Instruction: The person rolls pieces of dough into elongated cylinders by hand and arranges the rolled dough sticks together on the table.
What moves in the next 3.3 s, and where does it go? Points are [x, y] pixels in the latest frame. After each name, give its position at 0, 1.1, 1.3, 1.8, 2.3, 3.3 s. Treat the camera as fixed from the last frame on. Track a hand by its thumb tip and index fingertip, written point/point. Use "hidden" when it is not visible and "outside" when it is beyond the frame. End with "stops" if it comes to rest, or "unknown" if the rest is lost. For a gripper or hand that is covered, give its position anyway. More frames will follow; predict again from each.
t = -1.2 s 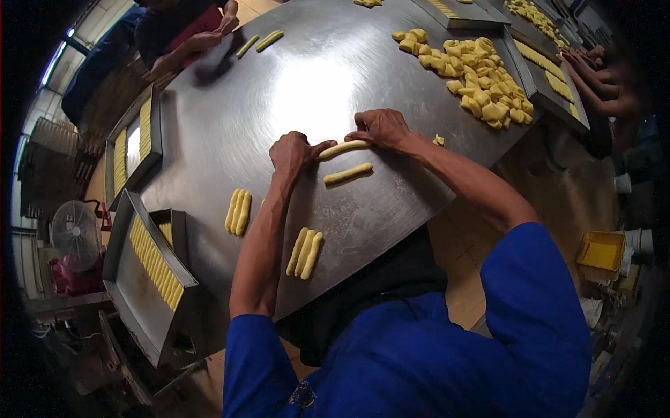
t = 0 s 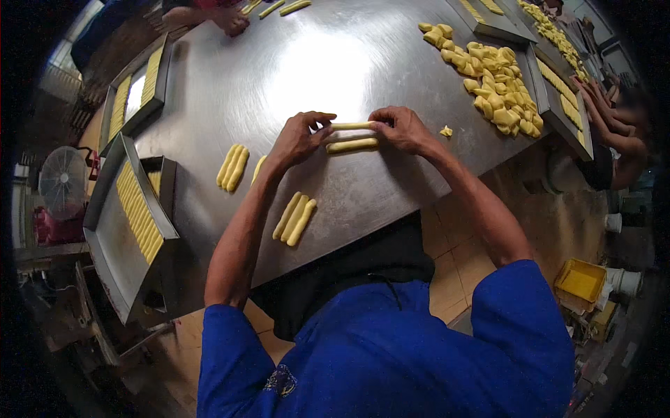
rolled yellow dough stick: [353, 126] [348, 139] stops
yellow dough piece: hidden [405, 71] [354, 99] [344, 107] [354, 123] [350, 118]
left hand: [332, 128]/[334, 116] [326, 136]/[313, 121] [349, 99]/[351, 98] [338, 105]/[343, 106] [338, 123]/[319, 123] [351, 113]/[317, 118]
right hand: [372, 125]/[372, 121] [417, 72]/[421, 72] [360, 103]/[356, 98] [350, 108]/[346, 108] [362, 115]/[379, 107] [358, 108]/[374, 104]

